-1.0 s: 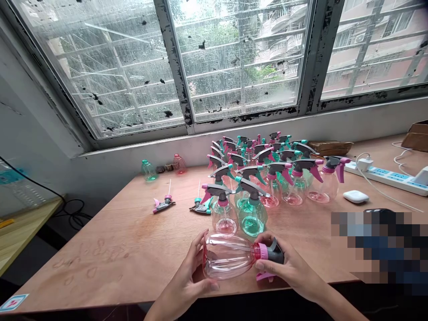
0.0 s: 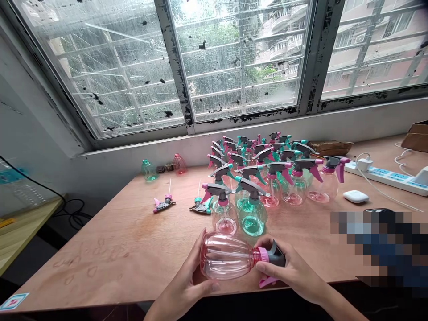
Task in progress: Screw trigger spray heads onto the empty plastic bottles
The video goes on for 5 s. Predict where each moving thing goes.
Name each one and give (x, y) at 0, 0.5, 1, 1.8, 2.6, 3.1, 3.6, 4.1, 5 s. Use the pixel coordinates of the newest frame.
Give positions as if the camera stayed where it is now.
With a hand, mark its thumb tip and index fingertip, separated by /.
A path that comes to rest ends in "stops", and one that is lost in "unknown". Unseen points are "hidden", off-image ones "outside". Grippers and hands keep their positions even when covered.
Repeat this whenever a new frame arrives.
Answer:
left hand: (216, 282)/(204, 230) (217, 285)/(203, 229) (217, 283)/(204, 230) (217, 285)/(205, 231) (216, 280)/(204, 229) (217, 284)/(207, 231) (219, 291)/(205, 229) (217, 281)/(204, 229) (218, 283)/(207, 230)

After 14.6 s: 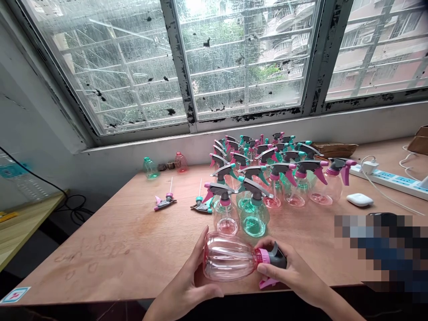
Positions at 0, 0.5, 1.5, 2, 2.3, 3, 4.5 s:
clear pink plastic bottle: (229, 258) (230, 259) (230, 260) (230, 260) (231, 264) (228, 262) (236, 286)
pink and grey trigger spray head: (274, 259) (274, 259) (274, 259) (273, 259) (274, 259) (273, 261) (282, 263)
left hand: (219, 287)/(206, 229) (217, 282)/(207, 230) (218, 291)/(210, 232) (217, 294)/(207, 228) (219, 291)/(215, 234) (210, 282)/(211, 235) outside/(238, 253)
right hand: (258, 265)/(258, 256) (258, 265)/(258, 257) (258, 263)/(259, 260) (259, 263)/(260, 260) (260, 263)/(262, 260) (256, 270)/(256, 260) (252, 313)/(238, 262)

